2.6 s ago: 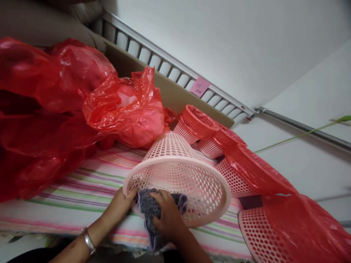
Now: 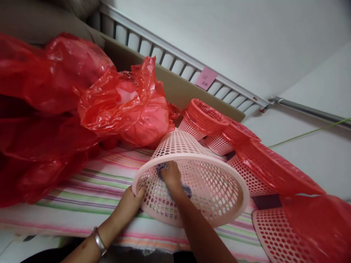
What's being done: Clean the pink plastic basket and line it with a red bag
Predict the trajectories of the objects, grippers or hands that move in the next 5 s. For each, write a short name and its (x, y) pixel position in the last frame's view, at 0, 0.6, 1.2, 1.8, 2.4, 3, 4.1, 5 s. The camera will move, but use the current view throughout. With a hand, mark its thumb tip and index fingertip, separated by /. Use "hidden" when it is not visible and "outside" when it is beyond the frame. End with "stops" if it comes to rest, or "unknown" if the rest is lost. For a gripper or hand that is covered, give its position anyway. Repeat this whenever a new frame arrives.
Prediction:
pink perforated plastic basket: (189, 178) (188, 178) (188, 178) (198, 188) (194, 181) (188, 183) (188, 182) (188, 177)
gray-purple cleaning cloth: (166, 178) (159, 175) (164, 169) (161, 194) (156, 199) (150, 205) (151, 203) (169, 192)
left hand: (146, 185)/(148, 182) (147, 186)/(149, 190) (142, 181)/(145, 176) (155, 195)/(156, 188) (150, 190)/(151, 183) (148, 187)/(152, 183) (145, 187)/(147, 181) (143, 187)/(149, 184)
right hand: (164, 168)/(166, 160) (162, 171)/(162, 164) (164, 161)/(165, 155) (165, 201)/(163, 189) (170, 161)/(171, 156) (158, 217)/(153, 200) (156, 220)/(150, 204) (161, 166)/(163, 159)

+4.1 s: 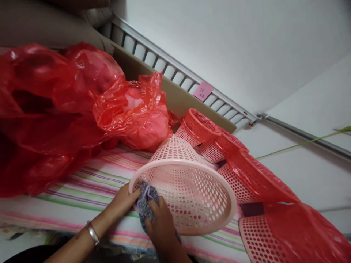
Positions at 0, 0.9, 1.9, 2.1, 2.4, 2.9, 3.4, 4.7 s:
pink perforated plastic basket: (182, 185) (183, 180) (188, 182) (184, 181) (181, 183) (189, 184) hidden (190, 182)
gray-purple cleaning cloth: (146, 203) (163, 194) (164, 184) (164, 189) (148, 203) (161, 199) (160, 189) (163, 201)
left hand: (142, 187)/(144, 182) (141, 187)/(146, 185) (143, 188)/(146, 192) (144, 189)/(146, 188) (142, 186)/(144, 180) (147, 192)/(151, 191) unknown
right hand: (150, 219)/(146, 205) (158, 169)/(159, 163) (161, 157)/(161, 154) (158, 165)/(158, 160) (155, 212)/(149, 201) (163, 171)/(166, 164) (161, 164)/(163, 159) (161, 172)/(161, 168)

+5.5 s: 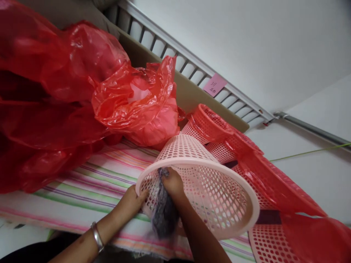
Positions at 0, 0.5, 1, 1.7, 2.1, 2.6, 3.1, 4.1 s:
gray-purple cleaning cloth: (163, 207) (166, 188) (155, 234) (166, 183) (165, 196) (168, 225) (167, 189) (164, 196)
left hand: (149, 188)/(152, 189) (152, 189)/(152, 185) (151, 190)/(151, 195) (151, 187)/(153, 191) (149, 181)/(149, 191) (148, 183)/(149, 192) (147, 181)/(145, 193) (147, 182)/(145, 195)
right hand: (165, 176)/(165, 171) (167, 159)/(168, 155) (157, 219)/(154, 208) (168, 156)/(170, 155) (165, 171)/(166, 165) (165, 192)/(163, 189) (166, 162)/(169, 162) (165, 166)/(166, 163)

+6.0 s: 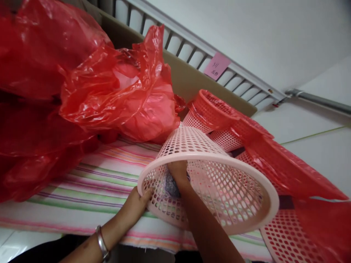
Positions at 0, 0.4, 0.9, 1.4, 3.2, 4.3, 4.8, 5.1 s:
pink perforated plastic basket: (204, 180) (201, 183) (203, 184) (202, 180) (196, 183) (193, 181) (198, 180) (201, 178)
gray-purple cleaning cloth: (172, 184) (168, 190) (166, 190) (173, 173) (156, 215) (160, 220) (167, 181) (169, 177)
left hand: (156, 187)/(159, 184) (154, 187)/(157, 193) (155, 186)/(157, 192) (152, 178)/(153, 182) (151, 181)/(150, 189) (150, 178)/(153, 188) (150, 178)/(155, 187) (150, 178)/(155, 186)
right hand: (170, 160)/(174, 156) (169, 177)/(173, 166) (170, 172)/(172, 164) (175, 154)/(176, 151) (156, 212)/(154, 199) (160, 195)/(157, 183) (168, 157)/(171, 153) (170, 154)/(173, 150)

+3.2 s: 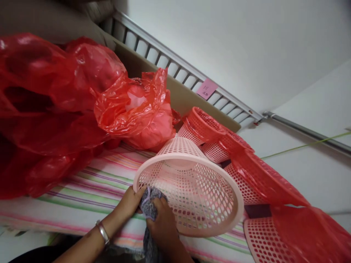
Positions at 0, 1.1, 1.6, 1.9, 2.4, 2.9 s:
gray-purple cleaning cloth: (151, 218) (155, 222) (162, 187) (164, 184) (153, 226) (163, 184)
right hand: (152, 215)/(150, 203) (155, 199)/(153, 188) (164, 165)/(166, 161) (165, 163)/(168, 159) (154, 210)/(150, 200) (168, 163)/(169, 160)

